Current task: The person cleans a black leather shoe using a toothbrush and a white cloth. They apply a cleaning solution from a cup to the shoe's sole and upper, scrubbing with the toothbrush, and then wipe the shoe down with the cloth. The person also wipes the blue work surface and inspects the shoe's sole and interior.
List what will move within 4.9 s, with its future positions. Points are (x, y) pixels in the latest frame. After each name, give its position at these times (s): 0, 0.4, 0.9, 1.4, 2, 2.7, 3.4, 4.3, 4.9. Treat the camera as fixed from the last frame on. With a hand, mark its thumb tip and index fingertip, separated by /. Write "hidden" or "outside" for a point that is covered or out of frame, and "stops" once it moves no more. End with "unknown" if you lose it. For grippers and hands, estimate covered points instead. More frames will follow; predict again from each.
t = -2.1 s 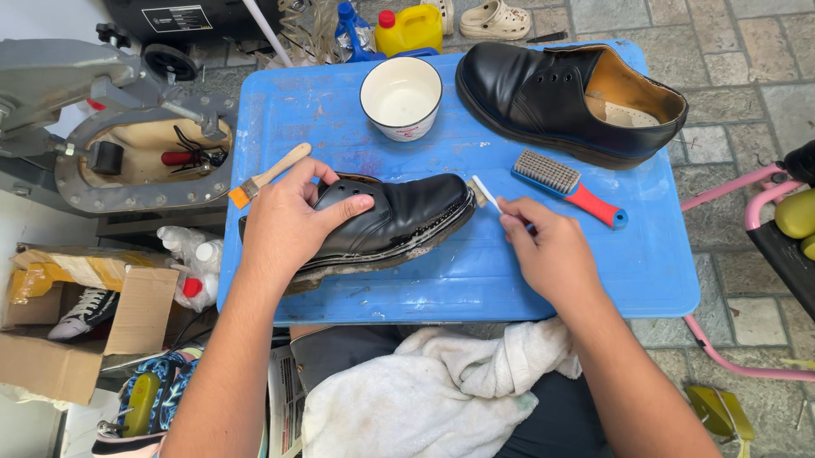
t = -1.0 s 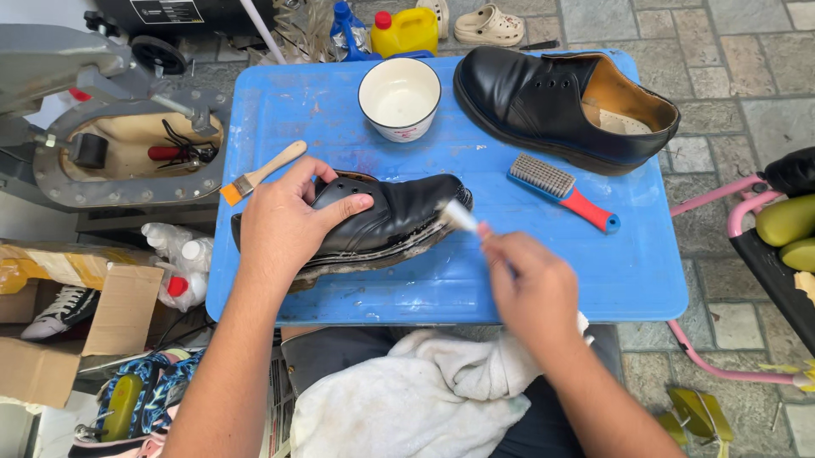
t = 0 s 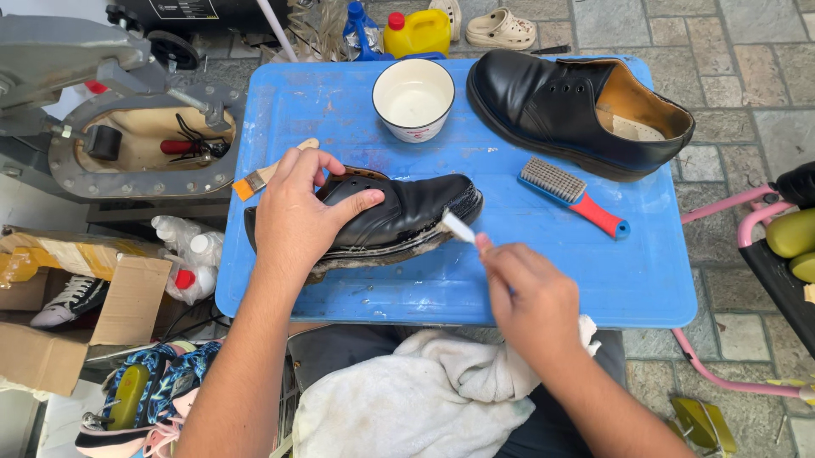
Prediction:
white toothbrush: (493, 252) (508, 237) (474, 268) (472, 264) (475, 264) (523, 221) (487, 248) (506, 219) (541, 184)
right hand: (495, 255)/(492, 251) (498, 244)/(496, 234) (469, 269)/(467, 255) (473, 264)/(473, 262) (474, 265)/(472, 260) (510, 220)/(510, 211) (478, 261)/(471, 250) (505, 232)/(484, 222) (525, 194)/(506, 188)

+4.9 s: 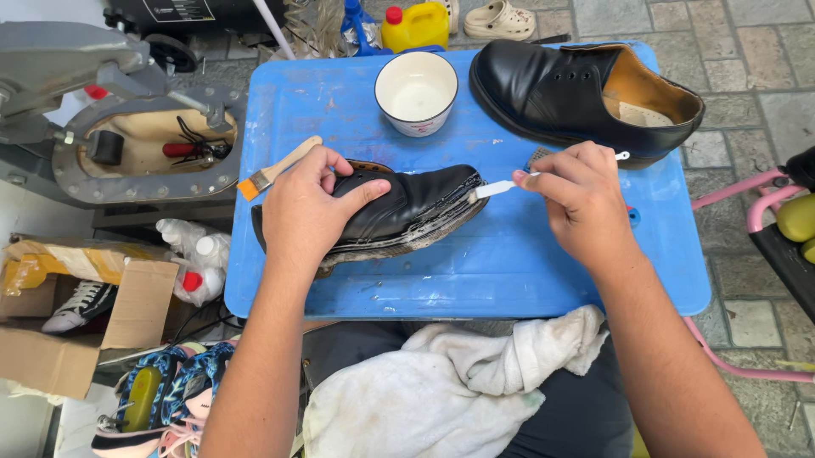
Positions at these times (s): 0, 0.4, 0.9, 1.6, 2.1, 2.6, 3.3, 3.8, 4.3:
black leather shoe: (372, 214) (367, 212) (366, 213) (390, 249) (389, 252) (371, 228) (377, 253) stops
white toothbrush: (548, 174) (538, 174) (532, 205) (511, 208) (540, 227) (554, 219) (552, 219) (527, 212) (484, 203)
left hand: (386, 189)/(339, 181) (380, 187)/(334, 180) (381, 186)/(331, 177) (412, 249)/(363, 234) (392, 217)/(373, 210) (370, 248)/(361, 242) (391, 275)/(363, 271) (396, 281)/(364, 278) (394, 284)/(363, 282)
right hand: (532, 185)/(513, 179) (524, 186)/(501, 180) (520, 209)/(518, 200) (498, 209)/(494, 198) (537, 230)/(525, 212) (545, 226)/(531, 199) (533, 226)/(519, 213) (510, 224)/(489, 208) (465, 215)/(452, 204)

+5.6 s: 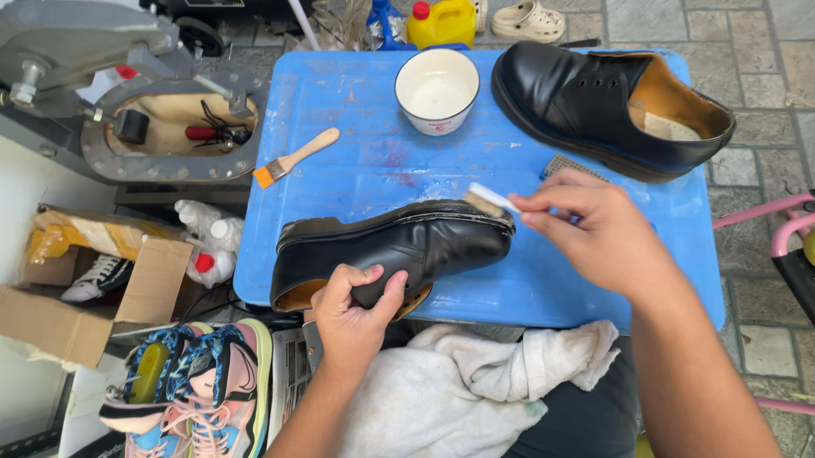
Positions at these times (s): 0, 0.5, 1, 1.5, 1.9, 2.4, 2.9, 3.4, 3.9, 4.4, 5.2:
black leather shoe: (391, 251) (398, 213) (394, 218) (384, 216) (354, 173) (339, 197) (365, 253) (370, 265) (365, 241) (362, 227) (361, 217)
white toothbrush: (540, 216) (543, 235) (535, 237) (581, 242) (600, 237) stops
white cloth: (461, 388) (461, 388) (461, 388) (461, 388) (461, 388) (446, 385) (462, 360) (446, 369) (445, 368) (414, 370) (411, 370)
left hand: (400, 276)/(374, 282) (391, 194)/(364, 201) (398, 184)/(359, 174) (370, 241)/(370, 170) (325, 198)/(293, 149) (310, 215)/(278, 182) (314, 249)/(279, 226) (332, 241)/(293, 238) (341, 210)/(296, 209) (346, 194)/(306, 205) (346, 183)/(310, 192)
right hand: (525, 221)/(513, 204) (537, 236)/(535, 214) (527, 239)/(525, 215) (577, 253)/(572, 231) (604, 247)/(605, 235) (570, 362)/(585, 368) (589, 245)/(583, 227) (518, 253)/(454, 231) (506, 269)/(478, 212) (400, 325)/(392, 261) (405, 299)/(392, 258)

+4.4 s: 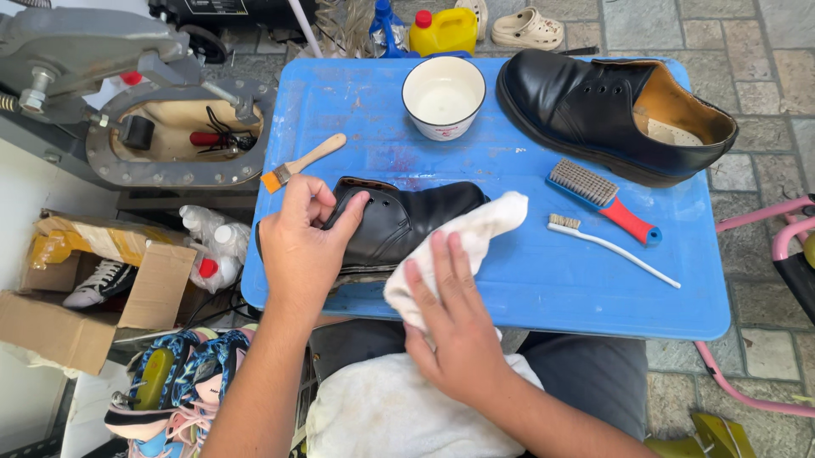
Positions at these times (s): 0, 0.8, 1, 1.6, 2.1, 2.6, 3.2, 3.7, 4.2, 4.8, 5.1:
black leather shoe: (378, 229) (377, 219) (377, 222) (383, 226) (385, 234) (384, 232) (368, 242) (361, 275) (360, 285) (380, 294) (379, 291)
white cloth: (427, 371) (424, 371) (441, 365) (429, 375) (466, 367) (453, 368) (457, 369) (450, 388) (463, 395) (483, 400) (489, 398)
left hand: (363, 196)/(324, 206) (363, 185)/(328, 193) (364, 188)/(329, 197) (369, 194)/(336, 203) (368, 200)/(335, 210) (374, 201)/(329, 207) (346, 228)/(305, 247) (280, 283)/(261, 266) (284, 271)/(268, 251) (319, 305)/(288, 279) (321, 249)/(294, 250)
right hand: (415, 326)/(408, 263) (420, 300)/(408, 259) (467, 261)/(461, 231) (445, 303)/(440, 280) (510, 216)/(496, 199) (472, 284)/(468, 249) (507, 230)/(488, 220) (479, 270)/(458, 255) (453, 318)/(437, 308) (458, 307)/(460, 302) (462, 332)/(472, 324)

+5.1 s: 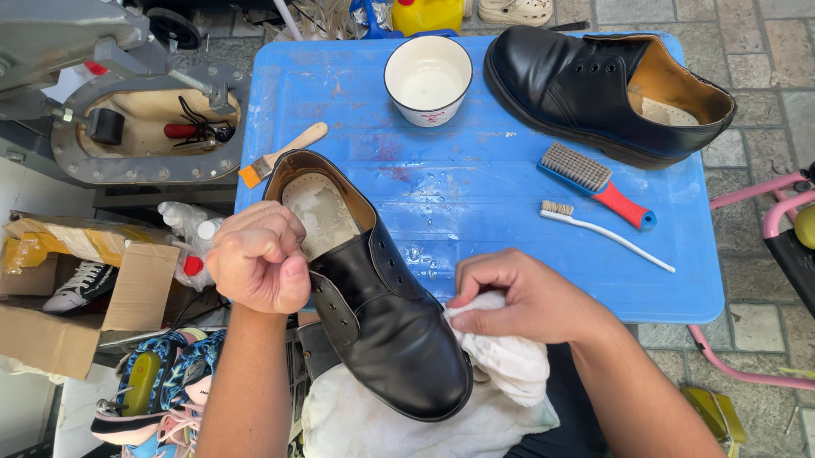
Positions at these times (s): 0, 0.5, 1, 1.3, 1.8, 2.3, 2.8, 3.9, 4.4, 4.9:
black leather shoe: (367, 290) (354, 221) (368, 218) (375, 224) (379, 228) (377, 206) (396, 213) (388, 206) stops
white cloth: (484, 394) (463, 387) (463, 387) (495, 351) (458, 363) (453, 358) (444, 362) (400, 376) (394, 375) (414, 366)
left hand: (303, 249)/(275, 250) (259, 185)/(233, 202) (290, 168)/(266, 195) (322, 167)/(294, 191) (321, 170)/(290, 197) (349, 149)/(317, 172) (387, 198)/(346, 174) (392, 193)/(353, 177) (393, 189)/(356, 172) (377, 187)/(339, 171)
right hand: (454, 327)/(464, 318) (551, 354)/(548, 343) (600, 361)/(599, 358) (704, 228)/(650, 222) (528, 224)/(502, 209) (463, 259)/(461, 229) (444, 244)/(449, 211) (350, 316)/(321, 294) (341, 311)/(326, 290) (390, 283)/(410, 236)

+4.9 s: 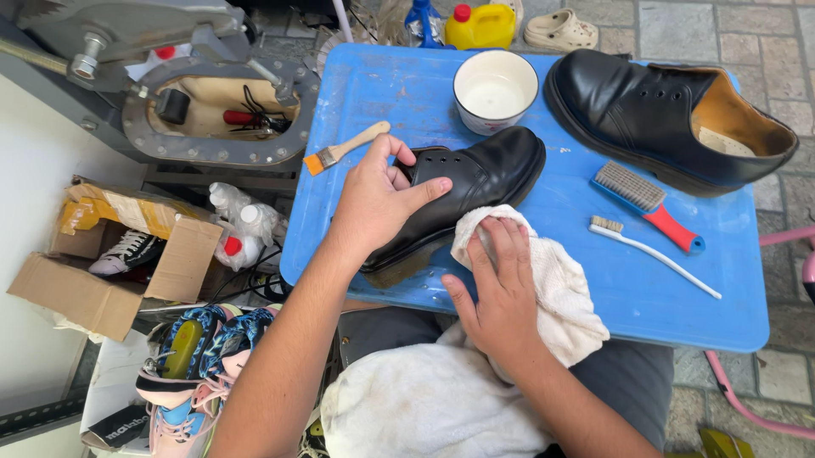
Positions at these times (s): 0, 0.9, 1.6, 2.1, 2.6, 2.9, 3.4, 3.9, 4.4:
black leather shoe: (452, 198) (432, 209) (417, 192) (460, 177) (458, 174) (414, 219) (381, 256) (377, 255) (383, 240)
white cloth: (465, 363) (447, 391) (455, 373) (484, 377) (485, 375) (484, 374) (477, 375) (484, 375) (477, 381)
left hand: (447, 185)/(410, 166) (431, 252)/(396, 273) (490, 247)/(447, 237) (563, 245)/(523, 219) (576, 213)/(556, 194) (549, 191)/(523, 186) (502, 204)/(478, 203) (498, 195)/(471, 194) (510, 203)/(478, 199)
right hand: (447, 279)/(471, 235) (393, 343)/(390, 338) (460, 325)/(473, 306) (498, 268)/(535, 257) (549, 252)/(573, 224) (504, 263)/(508, 244) (515, 238)/(515, 211) (483, 268)/(498, 238) (508, 252)/(508, 245)

